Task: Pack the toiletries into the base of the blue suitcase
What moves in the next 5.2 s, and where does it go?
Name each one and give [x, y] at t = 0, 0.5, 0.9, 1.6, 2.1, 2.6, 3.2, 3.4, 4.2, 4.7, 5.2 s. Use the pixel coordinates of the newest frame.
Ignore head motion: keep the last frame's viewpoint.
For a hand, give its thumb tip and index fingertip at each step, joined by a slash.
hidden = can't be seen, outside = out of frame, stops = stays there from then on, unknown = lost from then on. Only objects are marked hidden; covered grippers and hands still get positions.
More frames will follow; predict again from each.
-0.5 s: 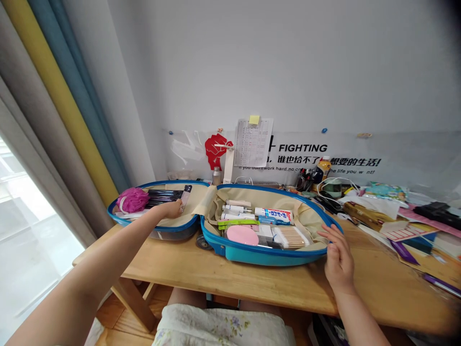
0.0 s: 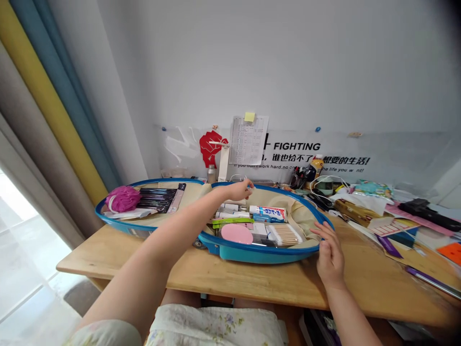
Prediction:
small white and blue toiletry item: [249, 188] [254, 207] [253, 208] [253, 210] [245, 213] hidden hidden hidden [240, 215] hidden hidden
left hand: [249, 191]/[252, 188] [252, 203]/[254, 204] [247, 209]/[253, 206] [254, 210]/[255, 209] [249, 206]/[251, 204] [246, 210]/[249, 209] [250, 214]/[253, 215] [253, 211]/[255, 213] [251, 199]/[251, 203] [250, 208]/[252, 208] [255, 216]/[256, 214]

